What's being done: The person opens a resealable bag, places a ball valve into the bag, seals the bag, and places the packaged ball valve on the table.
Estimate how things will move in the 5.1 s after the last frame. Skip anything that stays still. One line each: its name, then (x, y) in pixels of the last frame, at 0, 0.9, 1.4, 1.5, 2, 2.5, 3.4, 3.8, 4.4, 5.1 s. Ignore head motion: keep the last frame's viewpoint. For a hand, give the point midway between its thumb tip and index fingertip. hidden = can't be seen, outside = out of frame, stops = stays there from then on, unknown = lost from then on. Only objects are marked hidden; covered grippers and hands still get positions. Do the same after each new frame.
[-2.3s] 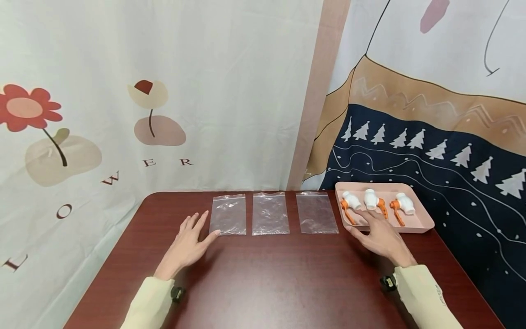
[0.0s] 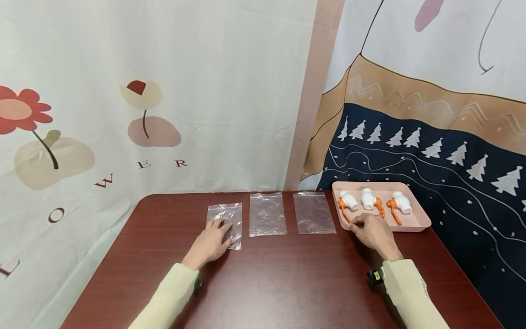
clear resealable plastic bag: (224, 226) (224, 234) (224, 235) (224, 235) (224, 236) (225, 236) (226, 237) (225, 238) (223, 235) (225, 230)
left hand: (225, 232) (225, 241) (225, 241) (225, 239) (215, 219) (209, 220) (206, 223) (207, 224) (205, 217) (210, 206)

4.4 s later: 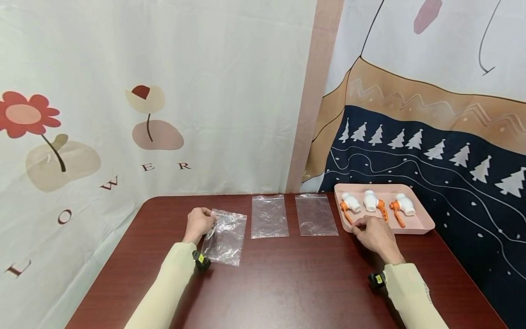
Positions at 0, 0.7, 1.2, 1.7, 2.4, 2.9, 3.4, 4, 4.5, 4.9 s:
clear resealable plastic bag: (225, 237) (227, 232) (238, 229) (246, 231) (257, 234) (270, 237) (280, 241) (287, 245) (290, 250) (289, 249)
left hand: (208, 219) (213, 208) (224, 205) (232, 209) (244, 213) (256, 216) (269, 220) (280, 224) (281, 227) (270, 216)
right hand: (347, 229) (347, 230) (347, 229) (346, 229) (343, 226) (328, 216) (307, 215) (293, 227) (293, 233) (293, 232)

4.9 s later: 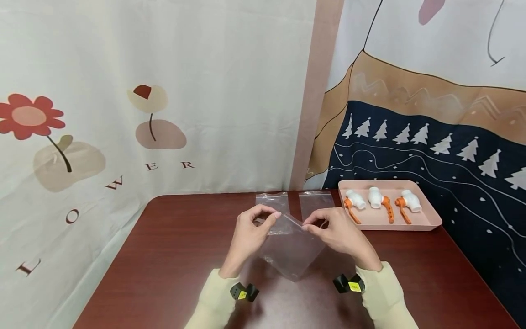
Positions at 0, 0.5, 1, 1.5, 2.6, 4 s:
left hand: (272, 214) (277, 221) (289, 230) (288, 229) (280, 233) (256, 237)
right hand: (296, 230) (293, 230) (287, 237) (285, 237) (286, 232) (304, 235)

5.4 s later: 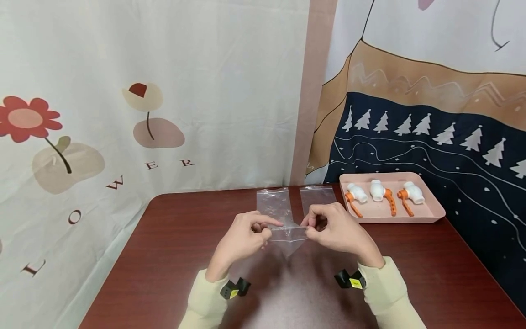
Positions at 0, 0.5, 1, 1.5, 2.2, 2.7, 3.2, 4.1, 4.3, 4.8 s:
clear resealable plastic bag: (288, 240) (285, 236) (282, 233) stops
left hand: (267, 228) (276, 219) (268, 212) stops
right hand: (304, 230) (302, 227) (294, 225) (312, 211) (341, 189) (346, 199) (345, 193) (348, 206) (346, 201) (348, 191)

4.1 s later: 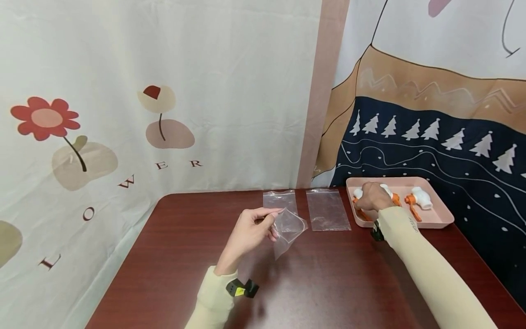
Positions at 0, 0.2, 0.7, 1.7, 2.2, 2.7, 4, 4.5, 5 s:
clear resealable plastic bag: (288, 231) (288, 232) (288, 232) (288, 232) (289, 233) (290, 234) (288, 241) stops
white ball valve with orange handle: (361, 198) (360, 197) (360, 193) (363, 186) (349, 187) (332, 191) (296, 217) (294, 221) (292, 220)
left hand: (273, 214) (274, 215) (274, 215) (275, 216) (275, 217) (277, 218) (284, 221) stops
right hand: (354, 210) (353, 204) (355, 194) (361, 186) (347, 188) (332, 193) (294, 220) (291, 224) (289, 224)

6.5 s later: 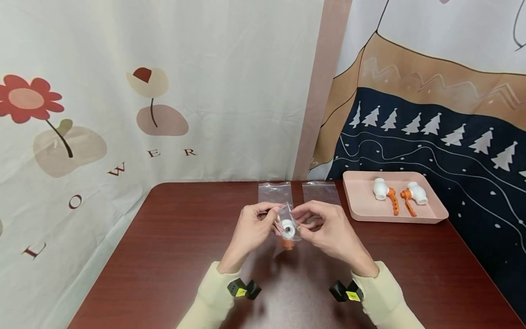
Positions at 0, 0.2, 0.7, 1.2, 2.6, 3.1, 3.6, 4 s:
clear resealable plastic bag: (287, 232) (288, 233) (288, 232) (282, 230) (297, 231) (295, 230) stops
white ball valve with orange handle: (287, 232) (290, 233) (288, 235) (278, 233) (297, 232) (290, 228) stops
left hand: (276, 209) (277, 214) (272, 216) (262, 212) (274, 225) (272, 217) (272, 212) (273, 209)
right hand: (289, 222) (288, 224) (289, 232) (280, 245) (305, 215) (307, 216) (310, 213) (313, 211)

